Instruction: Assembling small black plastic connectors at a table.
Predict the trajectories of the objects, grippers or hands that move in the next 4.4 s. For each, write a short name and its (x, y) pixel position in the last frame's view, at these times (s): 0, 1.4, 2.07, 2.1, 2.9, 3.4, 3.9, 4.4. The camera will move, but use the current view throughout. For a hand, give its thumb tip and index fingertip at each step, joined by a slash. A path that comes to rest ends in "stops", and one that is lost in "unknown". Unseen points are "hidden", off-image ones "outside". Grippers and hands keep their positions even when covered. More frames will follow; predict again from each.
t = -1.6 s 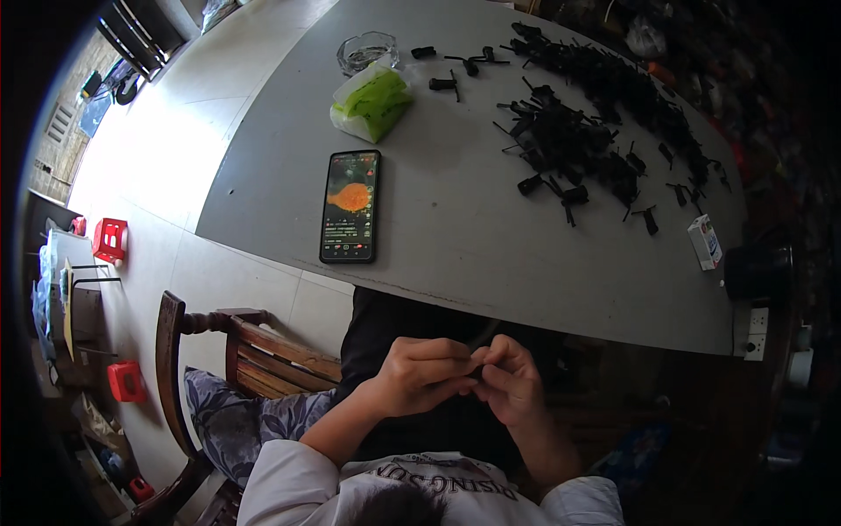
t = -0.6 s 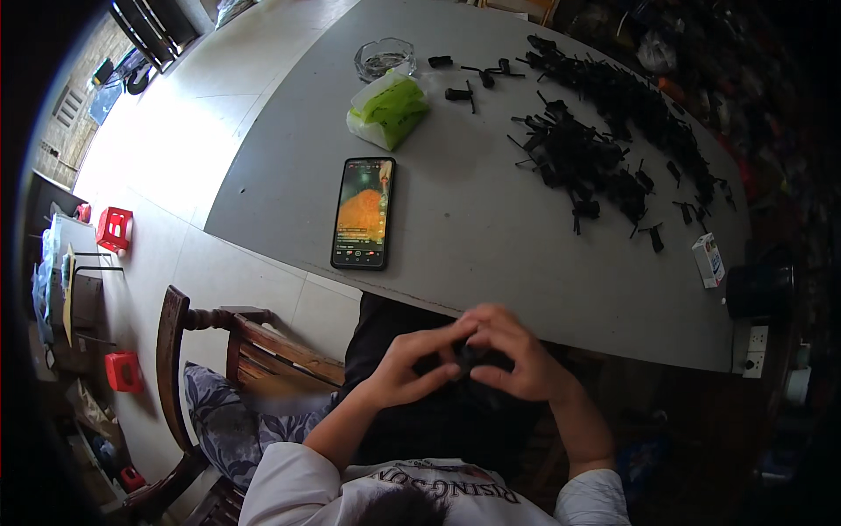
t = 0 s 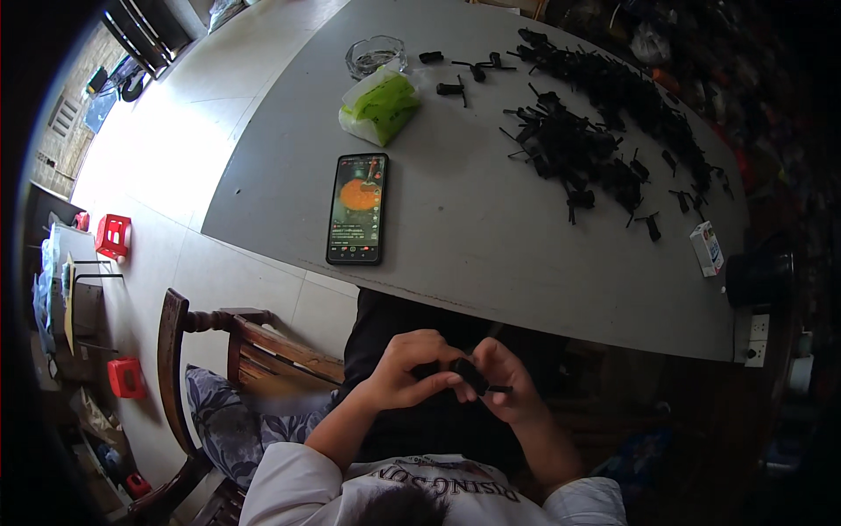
black plastic connector: (470, 376) (470, 385) (462, 356) (459, 354) hidden hidden hidden hidden
black plastic connector: (581, 199) (581, 199) (581, 199) (581, 199) (568, 231) (559, 245) (570, 254) hidden
left hand: (458, 381)/(461, 362) (467, 401)/(468, 378) (457, 362)/(464, 354) (451, 353)/(463, 350) (459, 347)/(459, 355) (462, 350)/(457, 360) (466, 352)/(464, 359) (493, 339)/(492, 314)
right hand: (502, 397)/(481, 365) (484, 378)/(466, 379) (536, 266)/(535, 254) (551, 246)/(554, 234) (560, 244)/(563, 238) (554, 244)/(563, 247) (560, 237)/(569, 242) (518, 289)/(507, 301)

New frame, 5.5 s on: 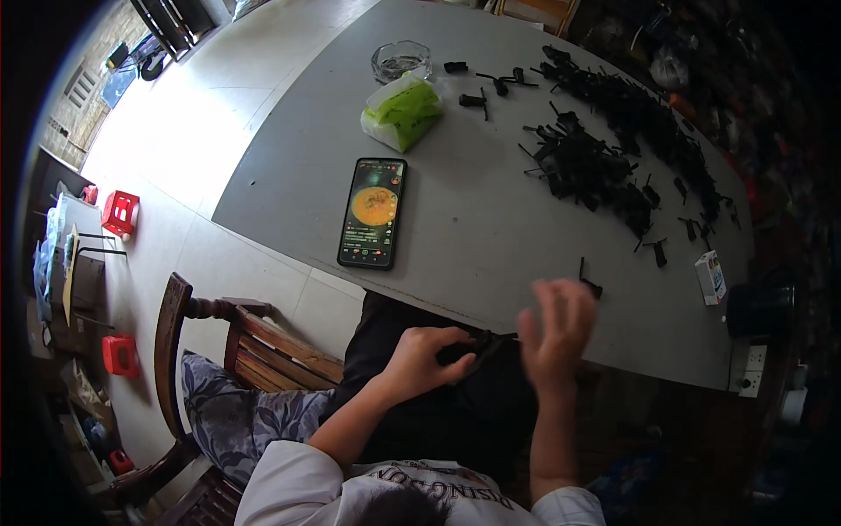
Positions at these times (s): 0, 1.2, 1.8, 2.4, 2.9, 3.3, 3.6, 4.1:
black plastic connector: (591, 288) (591, 288) (591, 288) (591, 288) (563, 295) (523, 342) (485, 381) (486, 377)
black plastic connector: (476, 346) (464, 429) (487, 395) (478, 375) hidden hidden hidden hidden
left hand: (471, 359)/(470, 341) (454, 442)/(466, 423) (471, 398)/(484, 379) (473, 390)/(485, 370) (481, 375)/(490, 353) (476, 365)/(478, 343) (473, 384)/(485, 366) (482, 388)/(491, 367)
right hand: (537, 303)/(548, 288) (462, 442)/(459, 432) (496, 412)/(504, 378) (500, 365)/(503, 358) (555, 309)/(552, 295) (507, 353)/(510, 350) (494, 390)/(496, 371) (501, 373)/(502, 368)

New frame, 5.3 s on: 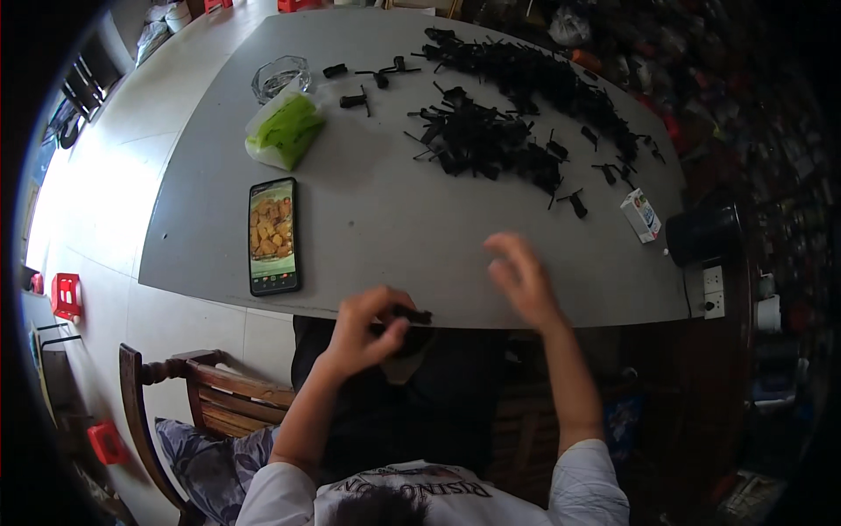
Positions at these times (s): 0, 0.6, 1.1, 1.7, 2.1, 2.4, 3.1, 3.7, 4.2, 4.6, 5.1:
black plastic connector: hidden hidden (478, 249) (430, 342) (418, 355) (434, 375) (432, 375) (432, 398) (414, 390) (367, 389) hidden
black plastic connector: hidden hidden (438, 252) (438, 252) (438, 252) (438, 252) (438, 252) (438, 252) (438, 252) (456, 246) (418, 349)
small bunch of black connectors: hidden (493, 198) (495, 221) (484, 220) stops
left hand: (402, 325)/(409, 313) (390, 296)/(389, 308) (393, 293)/(390, 306) (425, 351)/(438, 318) (417, 369)/(416, 348) (421, 383)/(421, 363) (426, 391)/(427, 372) (428, 413)/(426, 393) (412, 410)/(415, 390) (358, 361)/(380, 380) (398, 354)/(413, 346)
right hand: (494, 267)/(491, 247) (498, 208)/(507, 180) (496, 260)/(495, 237) (437, 327)/(445, 267) (460, 360)/(426, 308) (455, 389)/(437, 364) (440, 373)/(445, 367) (451, 378)/(434, 378) (418, 385)/(421, 378) (453, 245)/(461, 232) (422, 357)/(429, 326)

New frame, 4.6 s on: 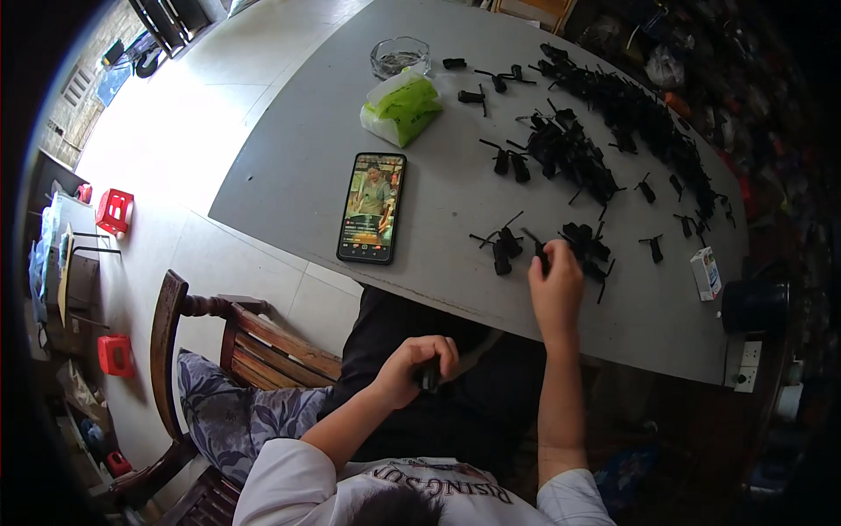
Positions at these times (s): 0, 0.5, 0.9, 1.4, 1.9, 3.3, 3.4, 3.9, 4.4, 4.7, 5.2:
black plastic connector: (543, 259) (495, 347) (487, 371) (491, 378) (485, 397) (418, 378) hidden hidden hidden hidden hidden
black plastic connector: (510, 242) (510, 242) (510, 242) (510, 242) (510, 242) (518, 232) (531, 230) (467, 358) (479, 383) (479, 376) (480, 367)
left hand: (431, 346)/(444, 369) (472, 348)/(486, 343) (473, 376)/(478, 361) (479, 390)/(486, 372) (476, 406)/(488, 382) (430, 350)/(435, 370) (443, 352)/(441, 363) (462, 368)/(467, 346) (471, 392)/(491, 364) (473, 389)/(492, 360) (473, 379)/(487, 349)
right hand: (539, 257)/(549, 247) (493, 356)/(510, 327) (507, 390)/(499, 366) (498, 383)/(507, 373) (504, 380)/(490, 381) (514, 232)/(513, 210) (526, 236)/(524, 218) (479, 358)/(487, 351) (493, 388)/(490, 369) (486, 379)/(487, 367) (492, 363)/(490, 361)

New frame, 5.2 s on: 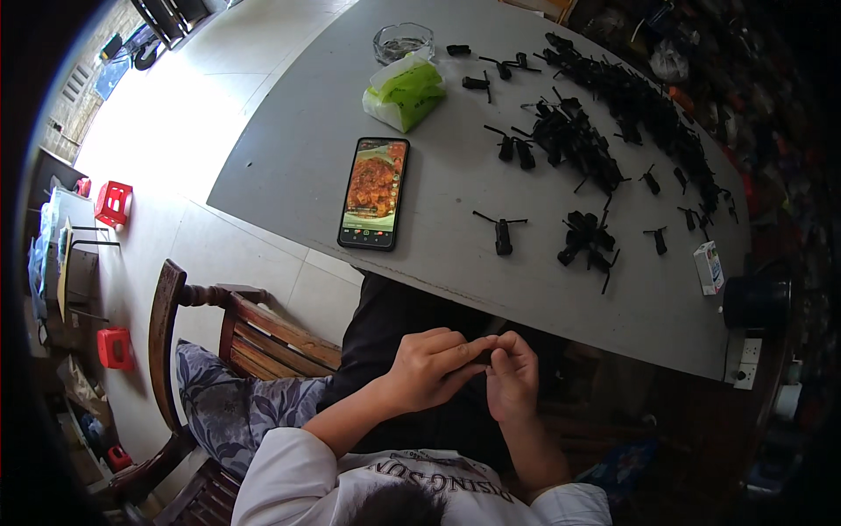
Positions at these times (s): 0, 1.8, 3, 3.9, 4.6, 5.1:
black plastic connector: (503, 239) (507, 271) (478, 372) (475, 390) (451, 373) hidden
black plastic connector: (568, 254) (568, 254) (568, 254) (568, 254) (570, 256) (554, 273)
left hand: (476, 369)/(491, 339) (471, 340)/(472, 324) (473, 382)/(481, 363) (470, 407)/(471, 385) (455, 385)/(461, 370) (450, 355)/(449, 368)
right hand: (496, 354)/(494, 351) (503, 272)/(499, 259) (483, 382)/(489, 368) (491, 380)/(471, 381) (557, 272)/(566, 260) (552, 287)/(561, 267)

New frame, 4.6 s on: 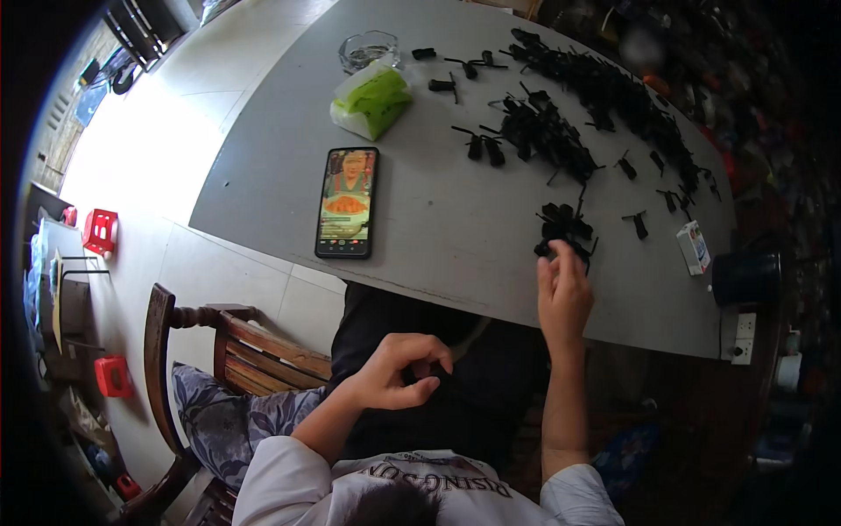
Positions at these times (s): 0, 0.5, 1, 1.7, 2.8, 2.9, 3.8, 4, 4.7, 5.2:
black plastic connector: (544, 249) (527, 267) (451, 350) (462, 376) (453, 415) (451, 419) (422, 372) (420, 375) hidden hidden
black plastic connector: (575, 251) (575, 251) (575, 251) (575, 251) (575, 251) (575, 251) (579, 275) (564, 299) (467, 378) (467, 365)
left hand: (438, 386)/(443, 370) (432, 356)/(432, 369) (449, 359)/(458, 334) (462, 390)/(464, 370) (452, 431)/(453, 408) (451, 436)/(453, 413) (417, 349)/(435, 371) (434, 348)/(442, 365) (464, 388)/(474, 367) (465, 371)/(477, 343)
right hand: (534, 265)/(543, 253) (529, 280)/(537, 260) (485, 358)/(470, 345) (474, 380)/(477, 371) (467, 410)/(454, 413) (466, 419)/(453, 420) (577, 279)/(585, 259) (559, 300)/(571, 280) (489, 397)/(488, 369) (478, 359)/(481, 351)

